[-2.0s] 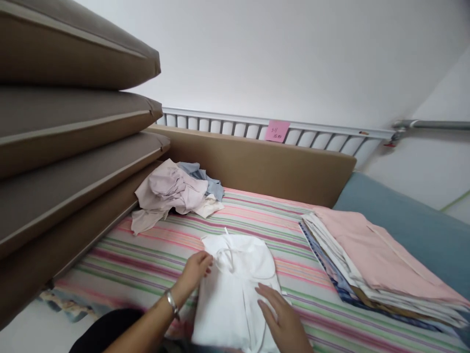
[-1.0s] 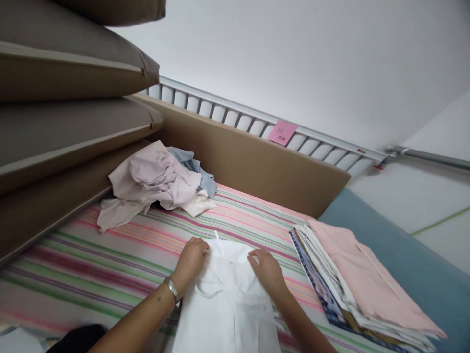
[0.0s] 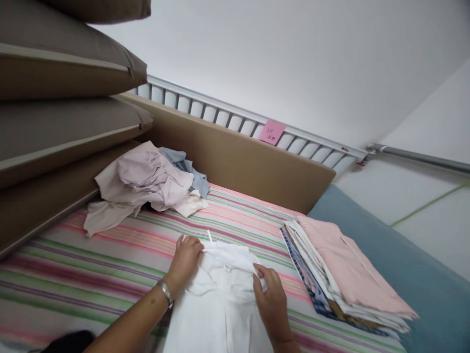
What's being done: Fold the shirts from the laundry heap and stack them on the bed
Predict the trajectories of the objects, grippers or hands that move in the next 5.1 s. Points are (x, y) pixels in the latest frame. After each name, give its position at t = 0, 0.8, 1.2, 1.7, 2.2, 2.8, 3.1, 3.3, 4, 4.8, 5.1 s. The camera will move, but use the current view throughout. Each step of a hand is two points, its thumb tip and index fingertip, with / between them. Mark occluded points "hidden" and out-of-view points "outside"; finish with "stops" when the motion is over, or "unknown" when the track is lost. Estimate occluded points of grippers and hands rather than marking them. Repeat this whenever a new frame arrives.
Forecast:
white blouse with ties: (219, 302) (221, 296) (216, 296) (211, 296) (211, 298) (209, 298) (210, 297) (211, 296) (219, 301) (217, 304) (224, 313)
left hand: (200, 250)/(206, 251) (197, 245)/(200, 236) (180, 246)/(179, 238) (187, 248)/(184, 240) (189, 263)/(186, 239) (192, 250)/(190, 241) (200, 262)/(199, 264) (192, 258)/(188, 267) (203, 253)/(208, 248) (204, 248)/(212, 237) (226, 287)/(230, 269)
right hand: (257, 275)/(254, 267) (237, 253)/(237, 254) (220, 250)/(220, 249) (208, 249)/(207, 248) (208, 253)/(197, 242) (208, 247)/(200, 246) (211, 249)/(204, 248) (206, 246)/(200, 247) (242, 257)/(242, 252) (236, 247)/(234, 249) (252, 256)/(250, 250)

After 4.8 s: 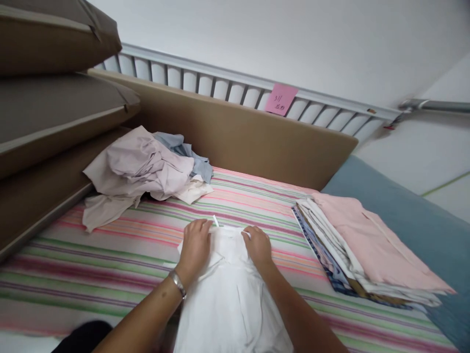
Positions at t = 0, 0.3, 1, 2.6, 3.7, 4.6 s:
white blouse with ties: (228, 289) (236, 299) (239, 297) (232, 298) (231, 296) (230, 293)
left hand: (209, 236)/(217, 224) (236, 274)/(239, 255) (253, 269)/(249, 252) (185, 317)/(182, 305) (182, 297)/(181, 282) (238, 327)/(246, 298)
right hand: (244, 232)/(242, 233) (261, 241)/(259, 234) (287, 344)/outside unknown

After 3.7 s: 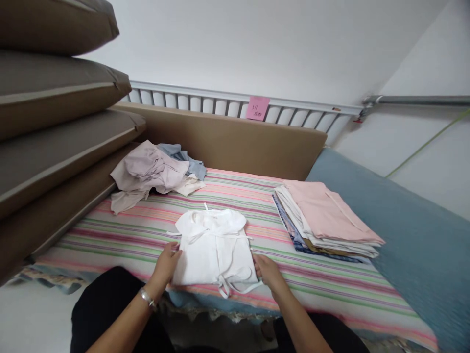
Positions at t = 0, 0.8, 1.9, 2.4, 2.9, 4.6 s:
white blouse with ties: (214, 250) (213, 249) (213, 249) (217, 221) (269, 212) (332, 169)
left hand: (180, 249)/(179, 243) (217, 266)/(222, 248) (181, 253)/(175, 249) unknown
right hand: (254, 253)/(251, 260) (223, 265)/(221, 248) (258, 260)/(254, 259) (238, 234)/(236, 229) (302, 222)/(294, 217) (343, 162)/(346, 160)

